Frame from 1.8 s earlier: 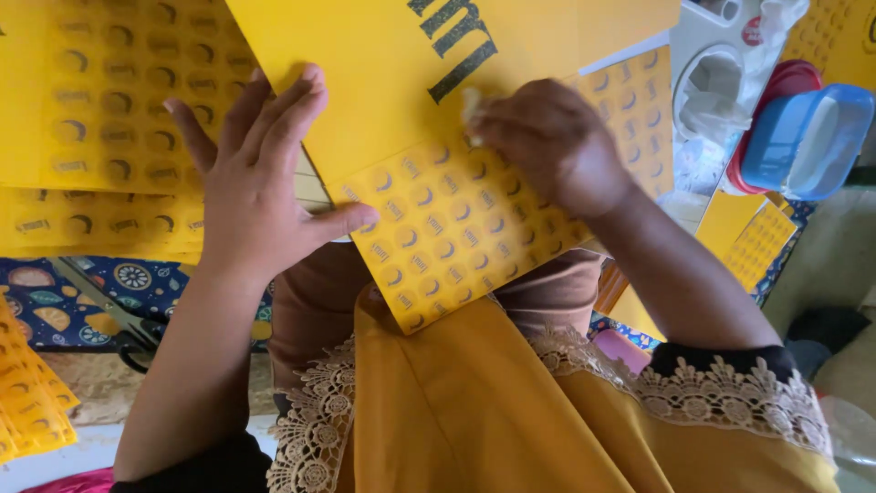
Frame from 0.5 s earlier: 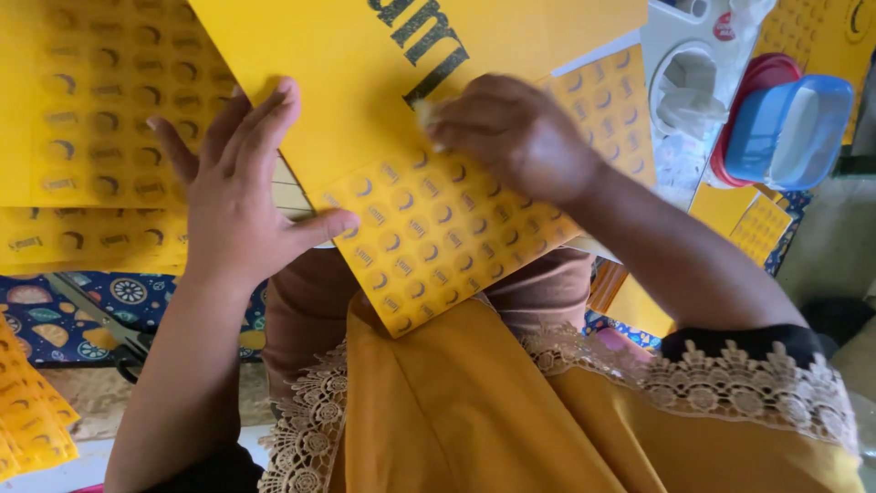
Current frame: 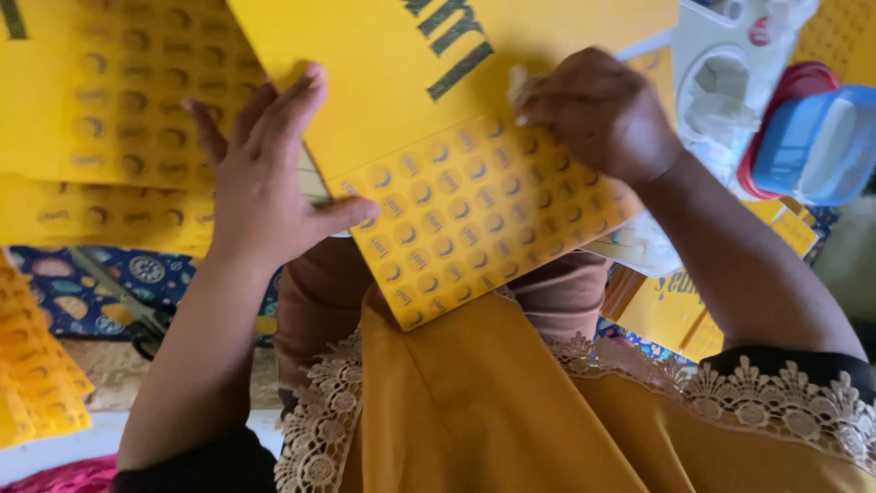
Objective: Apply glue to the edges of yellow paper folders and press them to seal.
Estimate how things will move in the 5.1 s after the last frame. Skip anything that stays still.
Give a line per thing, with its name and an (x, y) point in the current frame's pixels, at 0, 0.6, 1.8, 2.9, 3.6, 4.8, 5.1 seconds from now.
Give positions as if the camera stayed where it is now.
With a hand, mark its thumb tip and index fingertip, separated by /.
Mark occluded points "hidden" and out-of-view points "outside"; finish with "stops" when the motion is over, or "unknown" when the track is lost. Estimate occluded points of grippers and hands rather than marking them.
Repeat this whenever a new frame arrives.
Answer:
yellow Luna's paper folder: (452, 110) (451, 108) (461, 95) (371, 130) (444, 301) (520, 364) (519, 360)
crumpled white tissue: (520, 93) (355, 160) (380, 147) (692, 165) (663, 180) hidden hidden
left hand: (380, 207)/(321, 87) (380, 205)/(321, 91) (379, 208)/(323, 90) (275, 228)/(198, 166) (258, 380)/(128, 347) outside outside
right hand: (535, 113)/(523, 119) (376, 183)/(363, 172) (402, 173)/(396, 172) (721, 193)/(737, 147) (713, 188)/(714, 174) (733, 296)/(725, 235) (723, 285)/(719, 220)

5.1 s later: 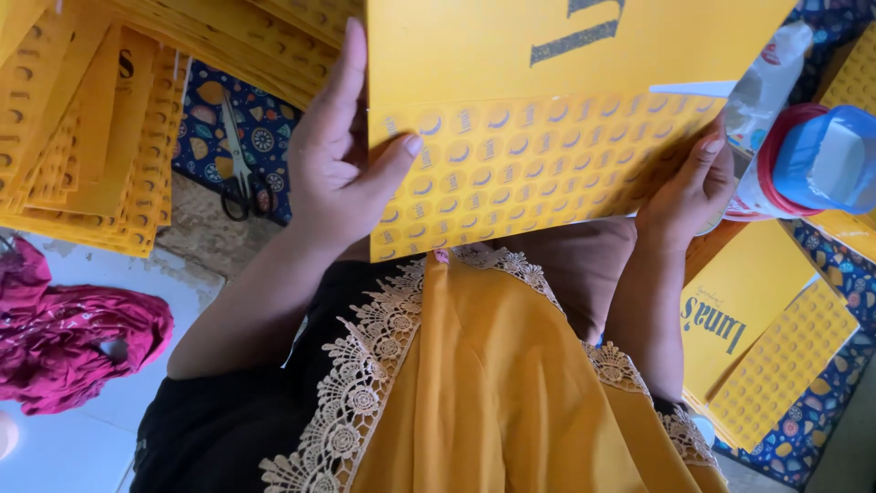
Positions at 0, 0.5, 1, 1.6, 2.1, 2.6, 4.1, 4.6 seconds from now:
yellow Luna's paper folder: (554, 89) (541, 76) (526, 90) (505, 106) (510, 109) (503, 105) outside outside
left hand: (416, 131)/(350, 39) (383, 90)/(331, 38) (383, 110)/(346, 81) (396, 146)/(397, 95) (399, 149)/(406, 108) (391, 139)/(397, 105) (341, 48)/outside (465, 69)/(424, 14)
right hand: (717, 140)/(716, 102) (677, 158)/(705, 129) (664, 153)/(687, 122) (649, 140)/(656, 110) (643, 142)/(655, 114) (639, 143)/(649, 118) (642, 215)/(638, 207) (667, 300)/(705, 300)

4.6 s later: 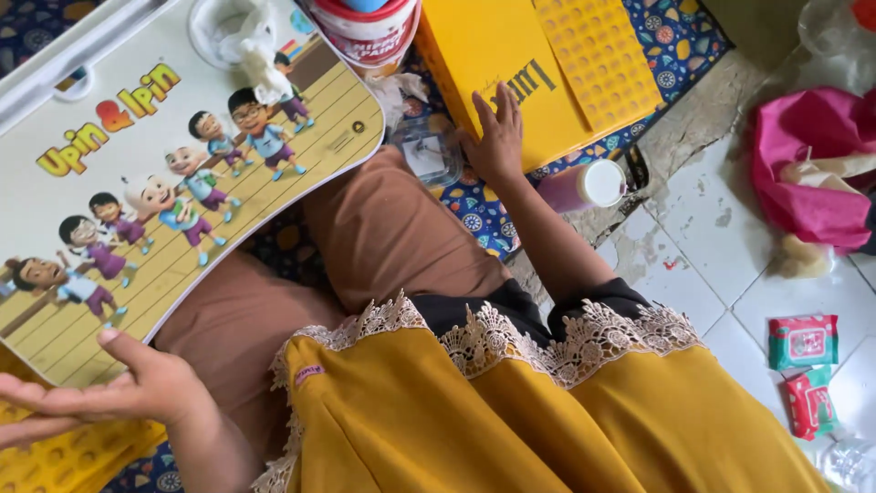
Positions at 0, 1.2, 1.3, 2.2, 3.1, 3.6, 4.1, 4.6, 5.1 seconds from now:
yellow Luna's paper folder: (547, 68) (413, 81) (370, 82) (79, 242) (61, 234) (65, 242) (113, 226) (107, 226) (103, 226)
glue applicator stick: hidden hidden hidden hidden hidden hidden (434, 19) outside outside
left hand: (93, 331)/outside (356, 201)/(355, 194) (296, 239)/(281, 210) (252, 312)/(162, 298) (182, 361)/(182, 342) (106, 403)/(124, 394) (86, 408)/(41, 406) (100, 407)/(65, 408) (108, 387)/(72, 384)
right hand: (463, 129)/(474, 94) (403, 274)/(385, 241) (407, 288)/(394, 265) (262, 309)/(234, 286) (285, 227)/(279, 214) (448, 164)/(455, 155) (457, 40)/(447, 39) outside outside

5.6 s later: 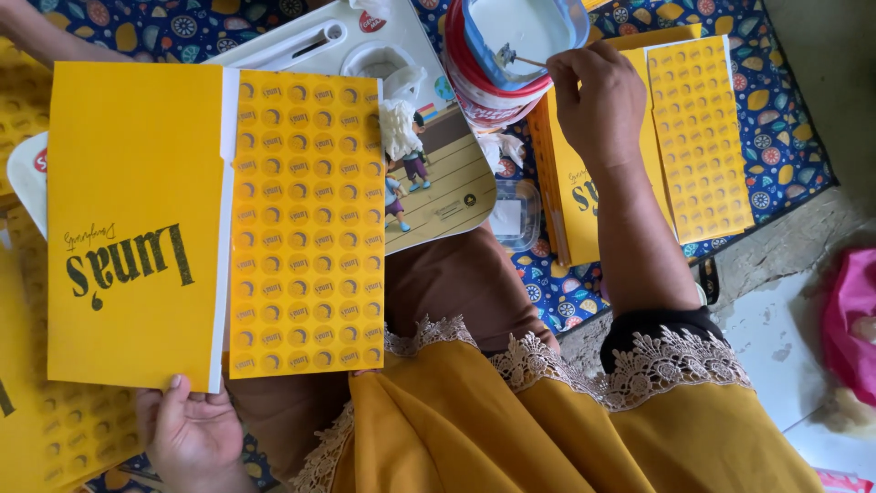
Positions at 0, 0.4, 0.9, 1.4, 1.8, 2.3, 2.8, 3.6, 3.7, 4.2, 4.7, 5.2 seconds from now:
yellow Luna's paper folder: (216, 226) (213, 228) (202, 280) (182, 332) (169, 354) (176, 343) (167, 334) stops
glue applicator stick: (523, 59) (524, 77) (438, 163) (260, 352) (264, 351) (262, 298) (254, 228) (248, 315) (248, 337) (243, 227) (246, 249) (236, 212)
left hand: (183, 383)/(161, 369) (186, 384)/(149, 362) (212, 380)/(152, 368) (212, 412)/(166, 400) (202, 422)/(155, 408) (211, 425)/(170, 407) (203, 442)/(153, 427) (202, 427)/(160, 418) (198, 425)/(162, 418) (200, 430)/(156, 415) (197, 432)/(156, 420) (200, 433)/(159, 423)
right hand: (558, 62)/(555, 67) (555, 91)/(550, 91) (464, 172)/(459, 180) (284, 341)/(275, 337) (289, 338)/(284, 339) (295, 289)/(284, 290) (288, 227)/(278, 222) (277, 305)/(268, 304) (279, 328)/(270, 326) (276, 221)/(267, 220) (278, 239)/(270, 243) (267, 205)/(260, 203)

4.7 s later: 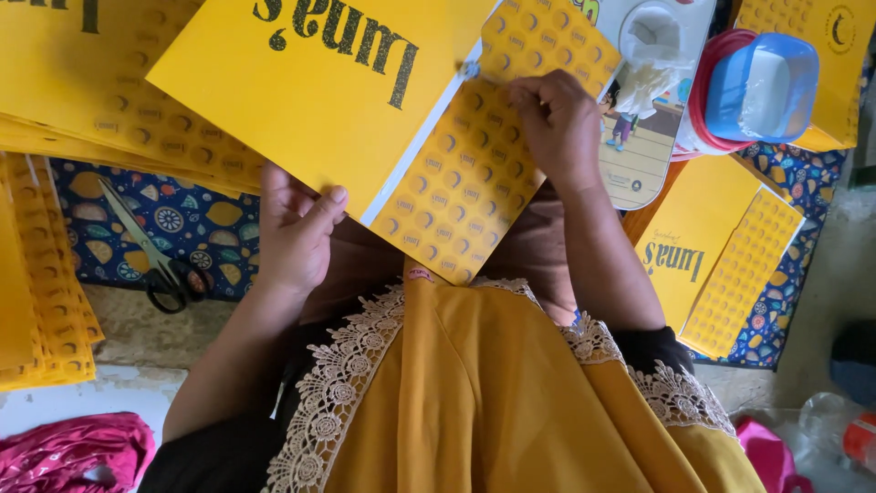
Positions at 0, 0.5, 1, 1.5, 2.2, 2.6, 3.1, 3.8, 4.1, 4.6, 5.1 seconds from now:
yellow Luna's paper folder: (393, 92) (393, 88) (392, 90) (393, 92) (393, 98) (395, 101) (395, 102) (396, 106) (401, 107) (410, 109) (423, 111)
glue applicator stick: (486, 77) (512, 40) (467, 114) (486, 71) (436, 157) (483, 94) (468, 116) (463, 116) (444, 139) (452, 148) (419, 209)
left hand: (341, 193)/(310, 153) (341, 196)/(309, 159) (339, 196)/(308, 157) (340, 195)/(308, 154) (329, 188)/(305, 155) (328, 189)/(307, 153) (330, 188)/(309, 157) (332, 193)/(308, 159) (334, 191)/(311, 162) (345, 184)/(322, 151) (361, 183)/(335, 140)
right hand: (520, 91)/(511, 89) (545, 57)/(538, 51) (505, 118)/(496, 112) (524, 85)/(512, 81) (478, 157)/(471, 157) (517, 110)/(508, 102) (502, 125)/(494, 122) (497, 130)/(489, 127) (477, 149)/(473, 145) (487, 158)/(478, 152) (461, 210)/(451, 214)

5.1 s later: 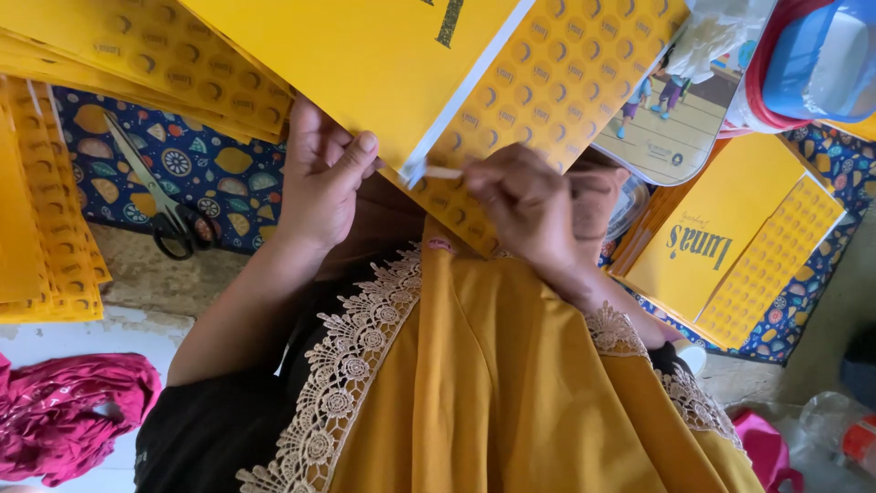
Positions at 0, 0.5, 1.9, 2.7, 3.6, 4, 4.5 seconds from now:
yellow Luna's paper folder: (445, 62) (450, 63) (447, 74) (428, 57) (425, 50) (423, 53) (430, 51)
glue applicator stick: (433, 173) (408, 207) (420, 196) (481, 90) (586, 0) (534, 16) (410, 180)
left hand: (371, 139)/(345, 89) (383, 142)/(343, 79) (381, 135)/(348, 96) (354, 145)/(330, 101) (341, 150)/(307, 96) (348, 145)/(314, 94) (353, 131)/(319, 86)
right hand: (478, 177)/(467, 181) (447, 208)/(441, 199) (465, 200)/(455, 190) (513, 107)/(514, 94) (604, 17)/(598, 5) (566, 44)/(561, 33) (450, 184)/(440, 187)

